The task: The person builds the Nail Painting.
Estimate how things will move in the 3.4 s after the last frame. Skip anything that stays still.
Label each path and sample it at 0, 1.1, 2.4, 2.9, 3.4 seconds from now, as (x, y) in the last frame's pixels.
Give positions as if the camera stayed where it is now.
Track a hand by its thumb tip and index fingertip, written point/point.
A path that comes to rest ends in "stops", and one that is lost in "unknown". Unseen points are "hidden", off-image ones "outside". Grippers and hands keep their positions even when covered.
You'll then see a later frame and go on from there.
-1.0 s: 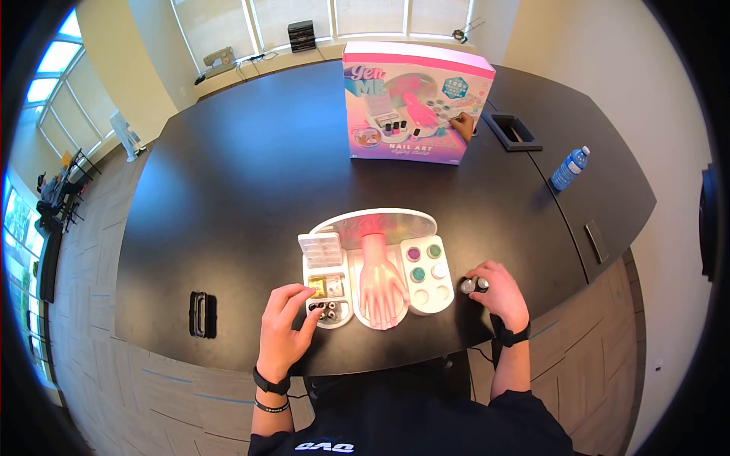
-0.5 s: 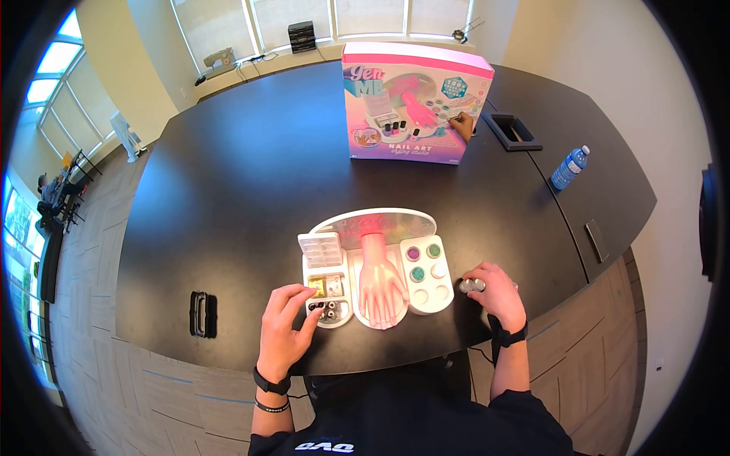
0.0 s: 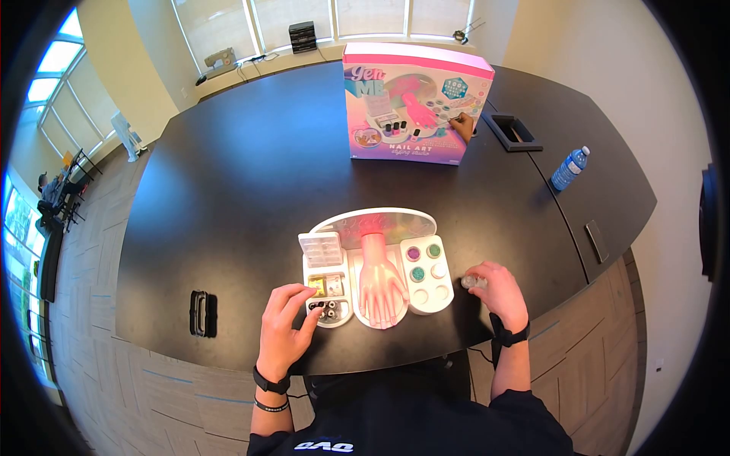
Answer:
small clear jars of silver glitter: (472, 282) (424, 295) stops
right hand: (472, 290)/(469, 274) (429, 302)/(421, 285) (436, 299)/(428, 283) (433, 300)/(428, 285) (428, 302)/(421, 289)

